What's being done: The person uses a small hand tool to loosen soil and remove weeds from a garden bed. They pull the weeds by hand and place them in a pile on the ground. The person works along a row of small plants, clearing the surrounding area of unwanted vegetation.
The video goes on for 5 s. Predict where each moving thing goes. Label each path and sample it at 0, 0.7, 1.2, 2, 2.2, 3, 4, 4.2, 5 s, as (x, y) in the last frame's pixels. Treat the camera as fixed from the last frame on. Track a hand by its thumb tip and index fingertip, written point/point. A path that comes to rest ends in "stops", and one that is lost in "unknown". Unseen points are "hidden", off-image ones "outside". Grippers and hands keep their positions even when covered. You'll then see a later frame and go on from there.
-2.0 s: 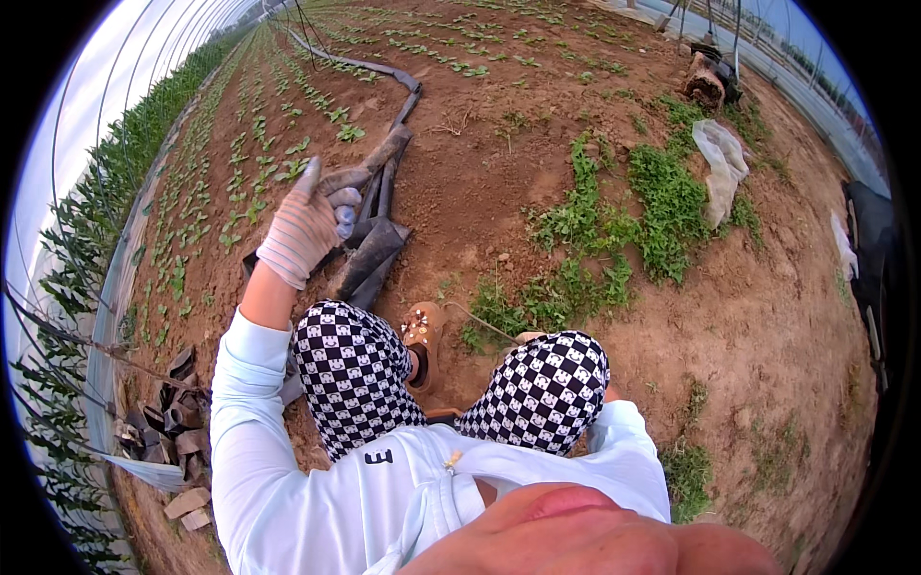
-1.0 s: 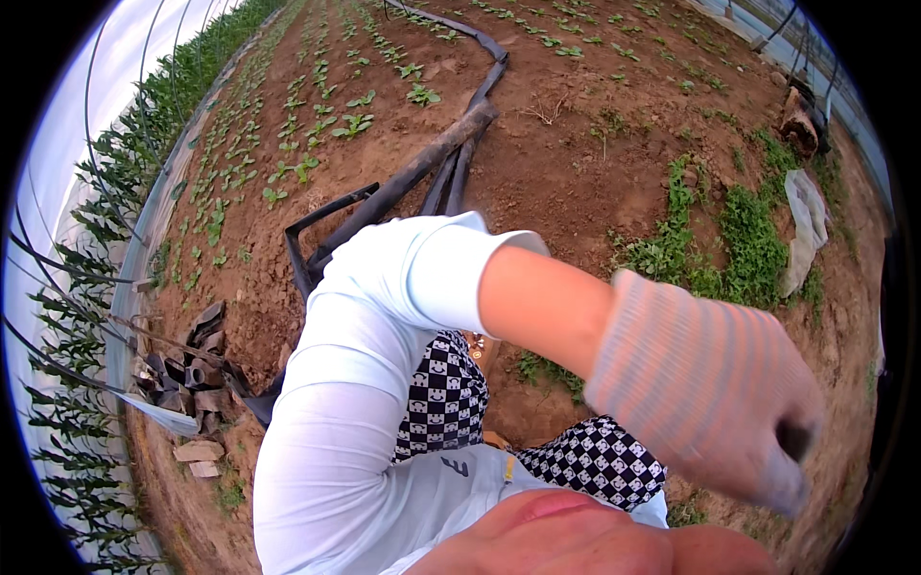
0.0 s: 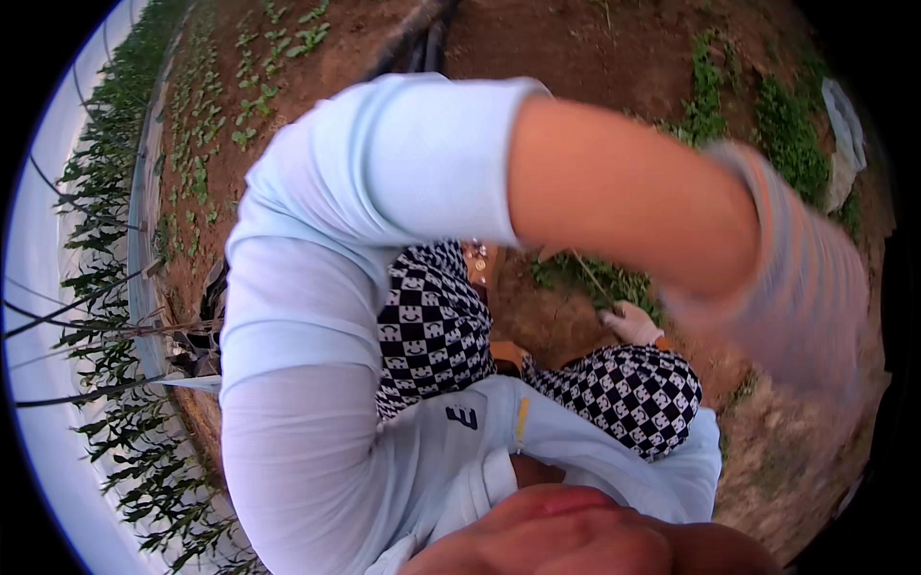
small hand hoe: (590, 277) (541, 204) (630, 330) (576, 263) (557, 273) (583, 299) (598, 293) (630, 254) (627, 258)
left hand: (777, 306)/(772, 279) (511, 177)/(524, 193) (526, 183)/(540, 199) (517, 184)/(533, 201) (512, 192)/(527, 209) (507, 194)/(522, 208) (512, 172)/(520, 181) (556, 158)/(557, 153) (611, 189)/(615, 166)
right hand: (604, 311)/(611, 317) (573, 244)/(561, 231) (647, 350)/(657, 359) (598, 293)/(606, 309) (577, 301)/(587, 315) (606, 318)/(618, 323) (623, 313)/(627, 314) (659, 304)/(650, 282) (646, 308)/(646, 310)

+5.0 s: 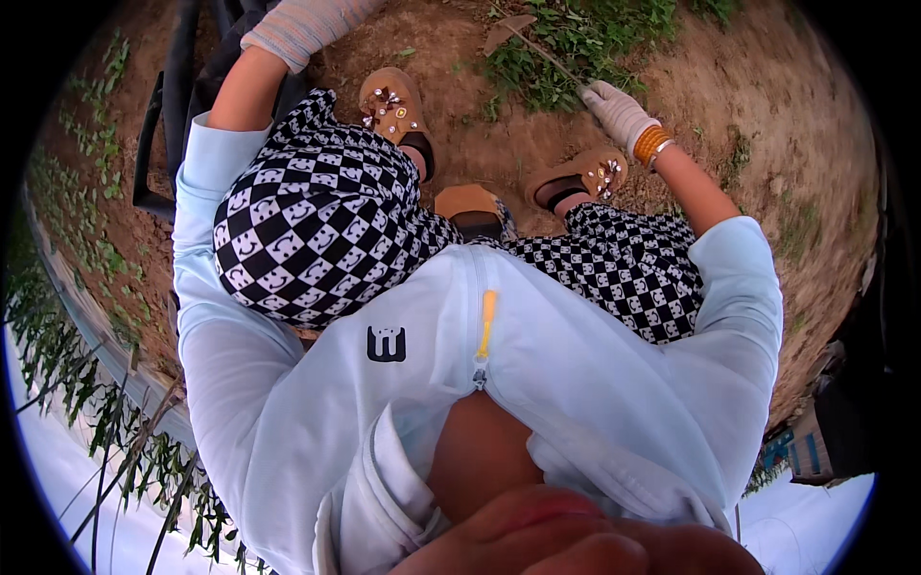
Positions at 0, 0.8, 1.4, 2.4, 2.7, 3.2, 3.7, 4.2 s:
small hand hoe: (547, 57) (531, 94) (511, 97) (520, 88) (546, 104) (582, 121) (512, 120) (505, 143)
left hand: outside (417, 56)/(423, 47) (427, 53)/(431, 46) (426, 57)/(432, 51) (419, 65)/(425, 59) (416, 61)/(421, 54) (414, 66)/(420, 59) (423, 64)/(429, 57)
right hand: (596, 105)/(597, 108) (561, 116)/(570, 123) (547, 119)/(559, 128) (558, 108)/(563, 111) (580, 127)/(589, 133) (615, 145)/(618, 143) (549, 132)/(570, 136) (546, 143)/(569, 145)

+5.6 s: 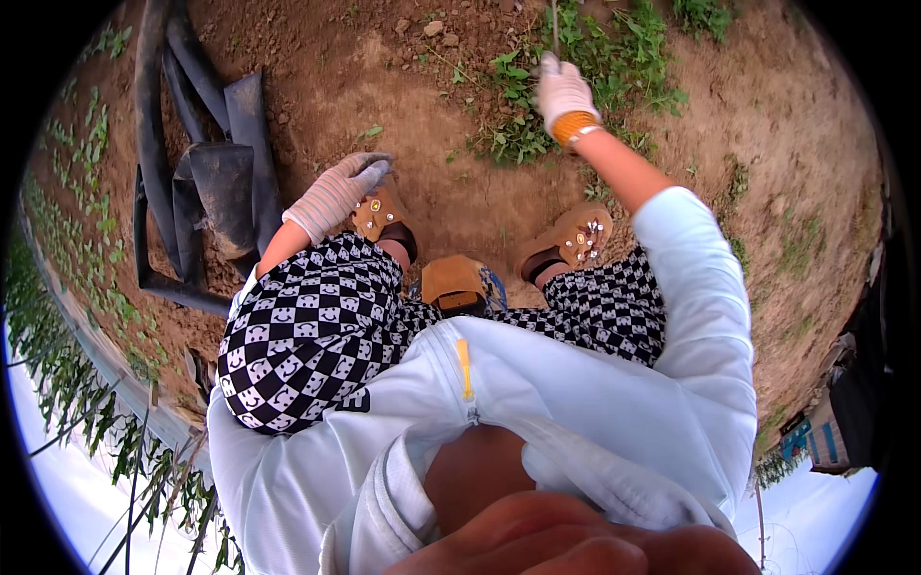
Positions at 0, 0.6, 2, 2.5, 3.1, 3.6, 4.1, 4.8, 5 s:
small hand hoe: (554, 26) (438, 88) (429, 38) (558, 66) (578, 113) (477, 140) (485, 89) (496, 15) (578, 72)
small green weed sprig: hidden hidden (298, 86) (319, 66) (380, 123) (364, 136) (374, 125) stops
left hand: (376, 170)/(383, 162) (371, 176)/(381, 169) (378, 162)/(376, 150) (340, 77)/(318, 70) (361, 121)/(364, 109) (348, 147)/(347, 136) (359, 133)/(358, 122) (364, 133)/(364, 122) (362, 143)/(360, 131)
right hand: (546, 60)/(540, 81) (433, 135)/(435, 152) (420, 78)/(425, 99) (577, 118)/(582, 152) (611, 198)/(606, 221) (498, 184)/(505, 185) (429, 23)/(441, 34) (516, 34)/(532, 57) (611, 111)/(617, 120)

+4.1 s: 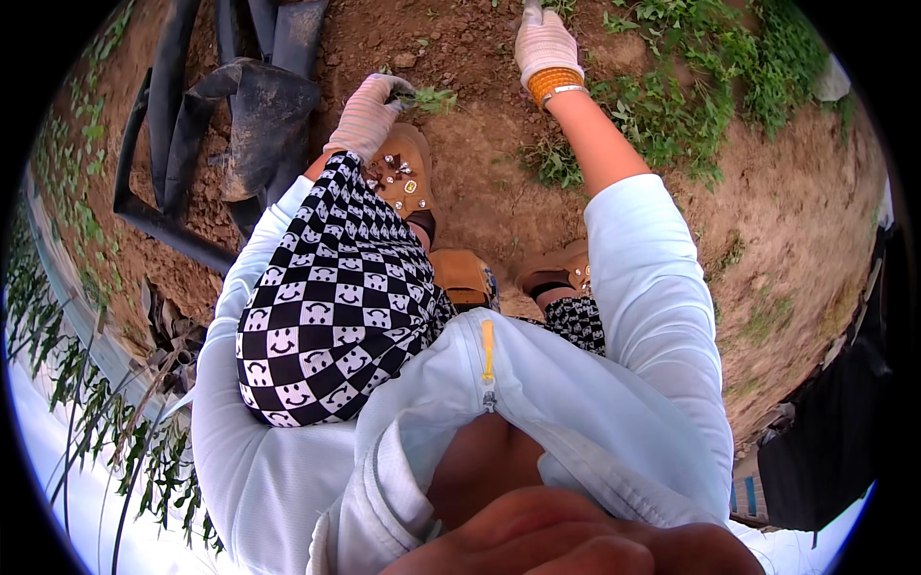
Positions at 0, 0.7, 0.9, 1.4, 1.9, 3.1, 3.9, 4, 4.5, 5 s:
small hand hoe: (550, 100) (593, 34) (640, 115) (597, 118) (699, 244) (690, 293) (671, 306) (674, 297) (640, 217) (690, 224)
small green weed sprig: (430, 101) (437, 102) (430, 107) (449, 131) (444, 134) (485, 138) (439, 137) stops
left hand: (405, 101)/(408, 88) (409, 103)/(413, 90) (403, 112)/(405, 99) (420, 130)/(423, 118) (413, 133)/(417, 119) (445, 126)/(453, 114) (410, 131)/(412, 116) (416, 132)/(418, 117) (408, 139)/(407, 126) (409, 140)/(409, 127)
right hand: (529, 17)/(530, 29) (605, 62)/(606, 86) (659, 164)/(658, 172) (627, 156)/(627, 162) (697, 264)/(699, 268) (679, 312)/(664, 321) (649, 325)/(639, 336) (648, 319)/(638, 326) (634, 254)/(641, 264) (663, 247)/(651, 258)

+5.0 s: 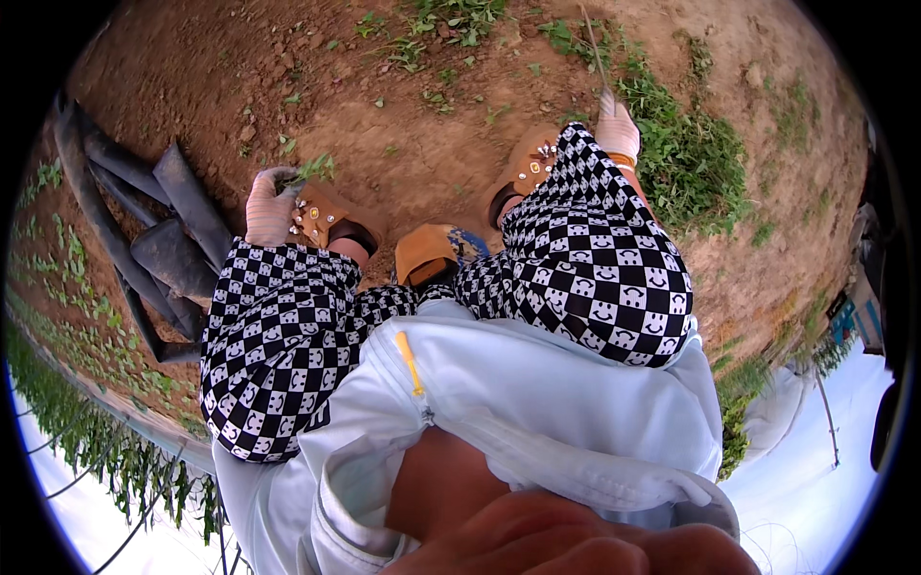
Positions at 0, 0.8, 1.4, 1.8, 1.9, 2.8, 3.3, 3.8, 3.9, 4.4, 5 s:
small hand hoe: (597, 55) (654, 81) (620, 38) (540, 41) stops
small green weed sprig: (315, 168) (309, 176) (309, 172) (301, 181) (304, 181) (298, 173) (299, 180) (297, 187) (294, 186) (300, 188) (362, 126)
left hand: (299, 184)/(292, 174) (296, 189)/(289, 180) (285, 180)/(282, 167) (275, 192)/(275, 179) (276, 191)/(276, 178) (276, 185)/(273, 170) (276, 189)/(274, 176) (274, 197)/(273, 184) (273, 198)/(272, 185) (278, 196)/(276, 185) (327, 136)/(332, 114)
right hand: (601, 97)/(606, 115) (655, 108)/(654, 127) (601, 57)/(603, 54) (600, 8)/(600, 19) (632, 5)/(644, 3) (592, 59)/(629, 61) (663, 60)/(666, 61) (600, 85)/(621, 81) (568, 100)/(598, 85) (676, 168)/(678, 160) (458, 75)/(464, 45)

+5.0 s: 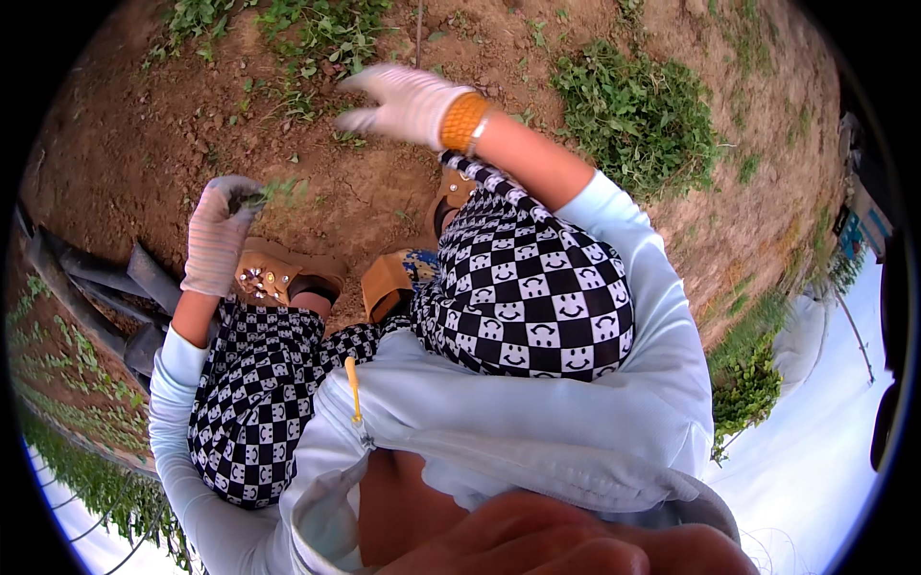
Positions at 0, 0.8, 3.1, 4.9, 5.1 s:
small hand hoe: (419, 32) (419, 32) (419, 32) (400, 106) (405, 106)
left hand: (255, 210)/(252, 190) (238, 237)/(232, 201) (211, 240)/(207, 209) (186, 544)/(143, 504) (196, 561)/(148, 520)
right hand: (348, 117)/(352, 81) (600, 68)/(632, 58) (572, 101)/(571, 88) (445, 101)/(455, 91) (435, 94)/(444, 85)

